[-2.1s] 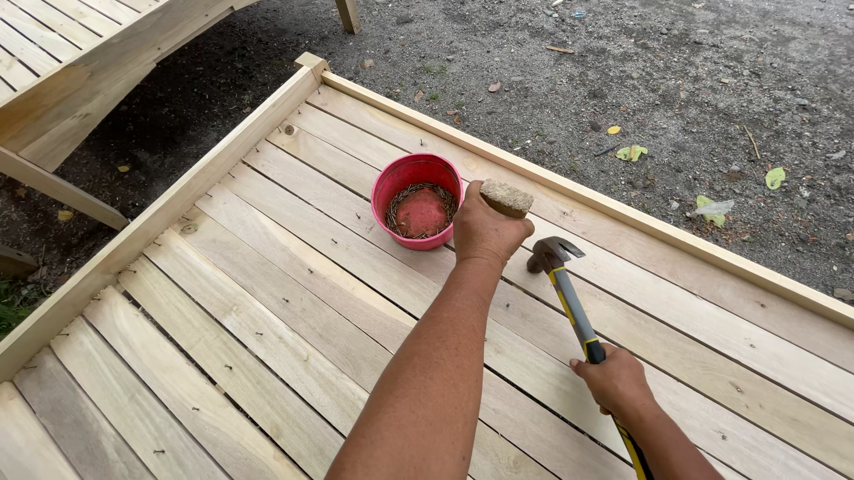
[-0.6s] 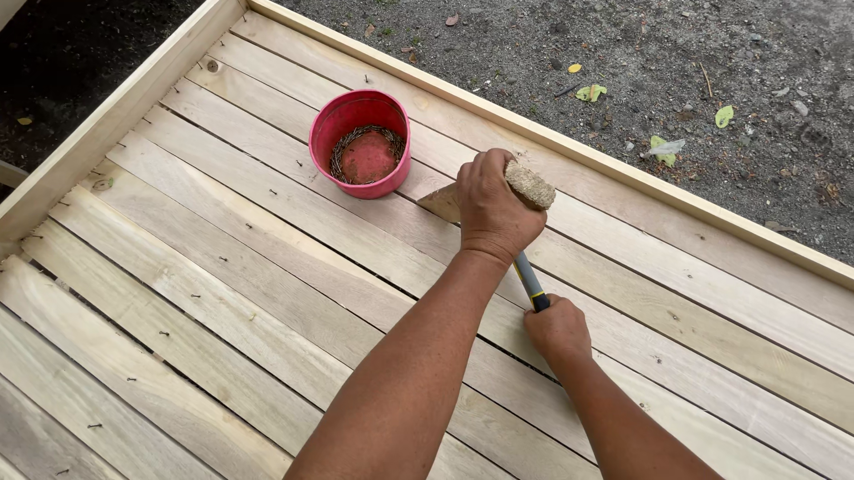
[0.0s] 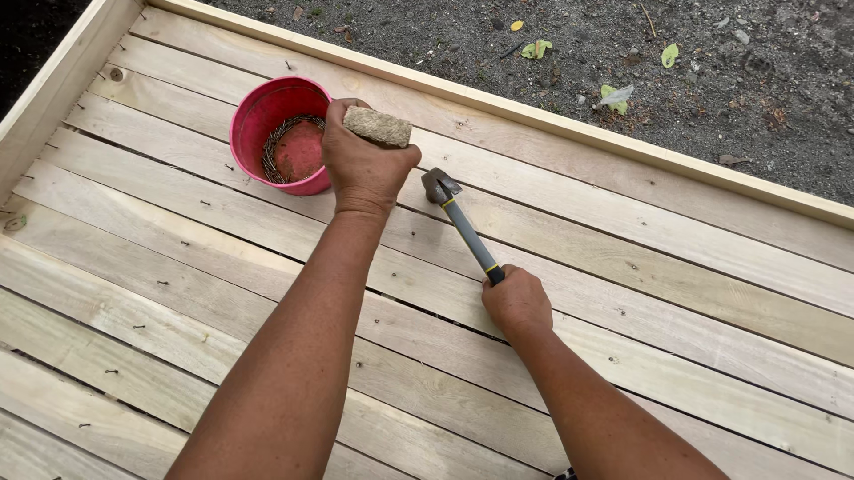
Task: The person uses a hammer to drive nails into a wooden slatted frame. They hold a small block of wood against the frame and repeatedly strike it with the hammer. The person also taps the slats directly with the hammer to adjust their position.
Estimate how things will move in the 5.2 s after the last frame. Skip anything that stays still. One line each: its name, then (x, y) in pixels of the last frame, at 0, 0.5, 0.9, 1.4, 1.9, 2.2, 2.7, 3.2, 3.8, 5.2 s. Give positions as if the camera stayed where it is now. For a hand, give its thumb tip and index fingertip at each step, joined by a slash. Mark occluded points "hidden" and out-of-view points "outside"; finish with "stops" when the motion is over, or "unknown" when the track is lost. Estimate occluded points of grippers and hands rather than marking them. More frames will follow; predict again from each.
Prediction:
claw hammer with grey, yellow and black handle: (483, 256) (485, 251) (488, 249) (491, 248) (488, 249) (487, 229) (464, 221) (468, 211) (491, 211) (497, 266)
wedge-shaped wooden block: (374, 157) (380, 152) (345, 170) (330, 168) (340, 175) (358, 177) (357, 183) (359, 183) (362, 184) (367, 184)
left hand: (417, 147)/(369, 108) (414, 126)/(363, 64) (368, 153)/(302, 100) (347, 144)/(286, 91) (357, 152)/(297, 100) (379, 157)/(327, 107) (381, 151)/(339, 114) (386, 155)/(341, 118) (385, 160)/(349, 127) (398, 163)/(356, 126)
right hand: (486, 280)/(494, 289) (488, 279)/(496, 286) (490, 280)/(498, 288) (493, 280)/(503, 286) (487, 286)/(499, 289) (469, 271)/(488, 277) (449, 268)/(478, 280) (456, 266)/(485, 276) (474, 268)/(504, 278) (494, 301)/(509, 304)

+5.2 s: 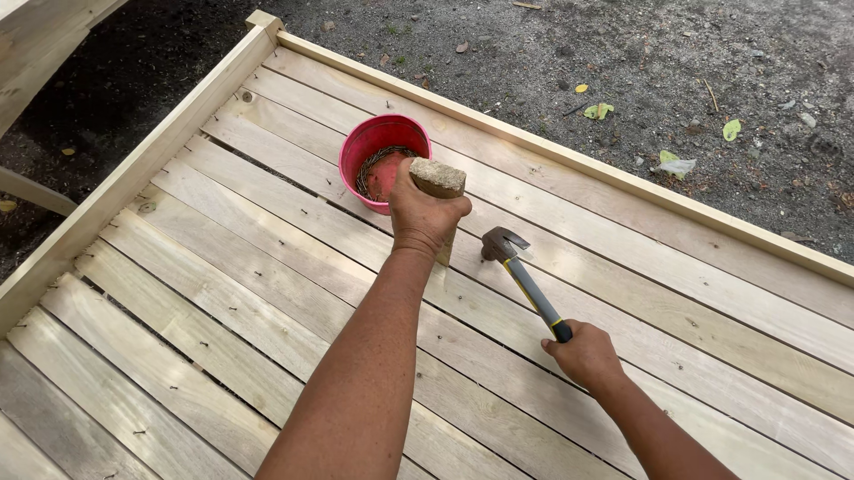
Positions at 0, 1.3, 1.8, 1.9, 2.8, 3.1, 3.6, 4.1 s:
claw hammer with grey, yellow and black handle: (544, 308) (544, 344) (541, 348) (543, 343) (525, 323) (520, 338) (504, 334) (481, 291)
wedge-shaped wooden block: (438, 213) (437, 210) (434, 215) (428, 216) (496, 212) (399, 253) (385, 263) (383, 268)
left hand: (470, 198)/(436, 161) (464, 198)/(431, 162) (459, 198)/(426, 163) (451, 200)/(417, 161) (532, 226)/(505, 169) (432, 244)/(395, 193) (409, 247)/(374, 216) (403, 245)/(369, 217)
right hand: (538, 342)/(552, 347) (541, 372)/(555, 380) (545, 381)/(556, 386) (547, 377)/(564, 386) (509, 362)/(523, 370) (509, 377)/(523, 385) (494, 382)/(513, 383) (478, 340)/(505, 348)

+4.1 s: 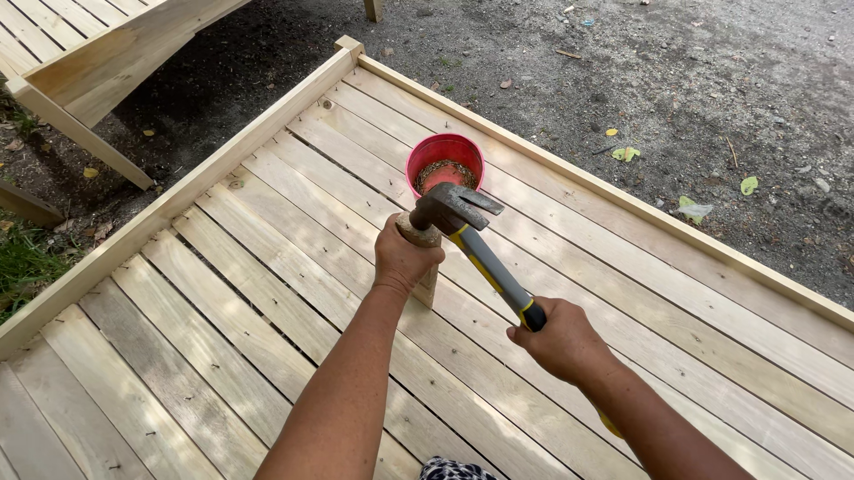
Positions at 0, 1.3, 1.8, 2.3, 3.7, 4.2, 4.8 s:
claw hammer with grey, yellow and black handle: (511, 289) (519, 315) (548, 254) (520, 307) (533, 356) (547, 365) (543, 352)
right hand: (504, 331)/(527, 341) (506, 358)/(531, 369) (516, 303)/(537, 317) (507, 344)/(531, 359) (541, 390)/(556, 391) (558, 401)/(568, 397) (561, 392)/(567, 383)

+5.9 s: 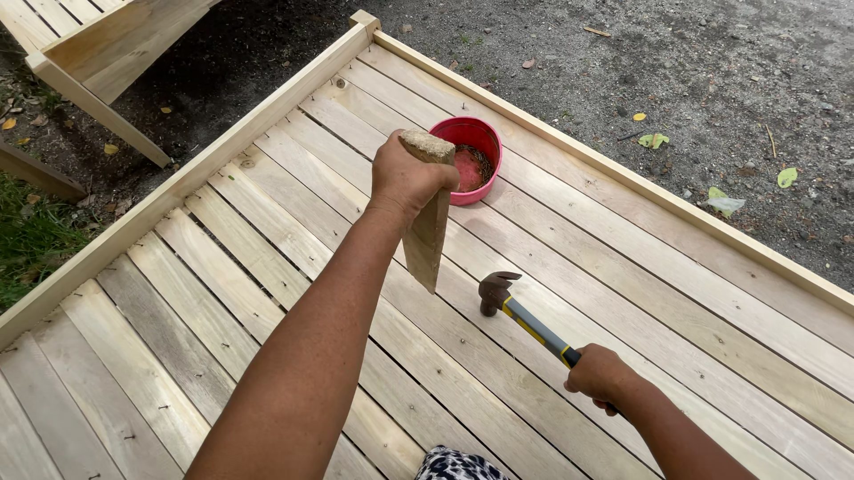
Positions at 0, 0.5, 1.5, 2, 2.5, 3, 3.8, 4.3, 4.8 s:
claw hammer with grey, yellow and black handle: (552, 340) (543, 346) (536, 344) (497, 308) (501, 319) (560, 331) (535, 360) (541, 369) (542, 350)
wedge-shaped wooden block: (426, 213) (407, 281) (400, 285) (408, 289) (409, 290) (406, 290) (408, 286) (409, 285) (387, 287)
left hand: (451, 181)/(424, 147) (430, 256)/(403, 228) (428, 265)/(400, 232) (433, 262)/(407, 228) (435, 267)/(412, 234) (432, 273)/(408, 235) (432, 270)/(408, 235) (435, 263)/(409, 235) (431, 256)/(400, 230)
right hand: (566, 388)/(575, 379) (559, 387)/(564, 383) (541, 383)/(553, 379) (492, 339)/(517, 347) (495, 348)/(519, 360) (546, 351)/(570, 365) (544, 390)/(561, 393) (569, 396)/(566, 392) (587, 364)/(580, 365)

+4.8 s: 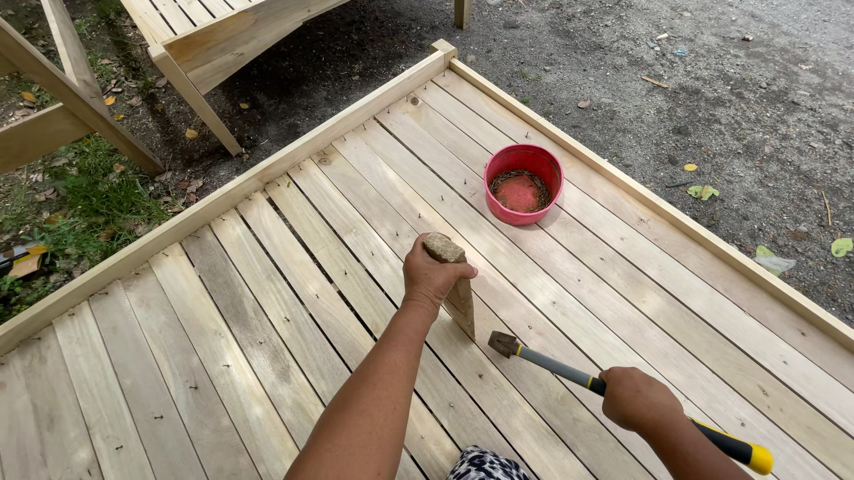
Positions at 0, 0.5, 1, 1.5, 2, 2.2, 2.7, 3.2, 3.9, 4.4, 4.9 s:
claw hammer with grey, yellow and black handle: (576, 376) (568, 366) (485, 287) (472, 266) (455, 269) stops
wedge-shaped wooden block: (454, 285) (418, 215) (339, 305) (335, 306) (338, 296) stops
left hand: (482, 268)/(453, 241) (430, 188)/(398, 175) (400, 292)/(375, 265) (400, 264)/(352, 253) (414, 260)/(369, 252) (423, 265)/(377, 257) (432, 282)/(386, 274) (422, 279)/(384, 272) (411, 269)/(386, 256) (429, 288)/(390, 274) (409, 368)/(357, 370)
right hand: (616, 400)/(608, 401) (573, 409)/(587, 410) (513, 336)/(515, 334) (470, 307)/(473, 274) (437, 281)/(451, 250) (450, 287)/(459, 254) (459, 299)/(466, 265) (459, 307)/(464, 268) (440, 297)/(445, 251) (436, 292)/(421, 274) (442, 296)/(432, 270)

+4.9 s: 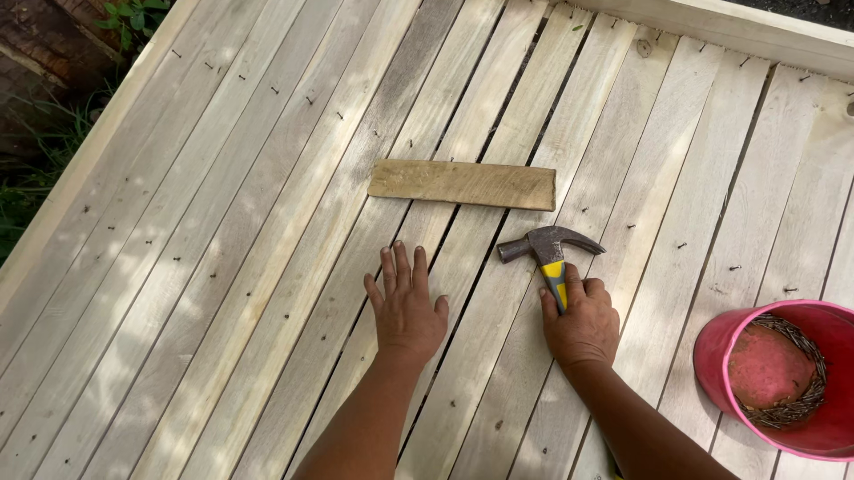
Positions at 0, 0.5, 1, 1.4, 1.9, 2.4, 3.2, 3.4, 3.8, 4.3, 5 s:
claw hammer with grey, yellow and black handle: (570, 317) (570, 317) (570, 317) (570, 317) (570, 317) (574, 319) (561, 417) (558, 412) (543, 412) (562, 406) (565, 435)
left hand: (444, 295)/(417, 244) (430, 314)/(390, 269) (427, 315)/(388, 265) (378, 347)/(325, 345) (388, 345)/(335, 343) (381, 338)/(331, 335) (393, 344)/(343, 348) (396, 332)/(344, 338) (401, 331)/(349, 337) stops
right hand: (543, 294)/(569, 267) (543, 293)/(570, 265) (542, 292)/(567, 265) (541, 285)/(565, 255) (552, 272)/(578, 240) (561, 297)/(588, 274) (546, 397)/(563, 388) (543, 379)/(565, 380) (536, 379)/(561, 373) (564, 405)/(581, 396) (564, 419)/(579, 414)

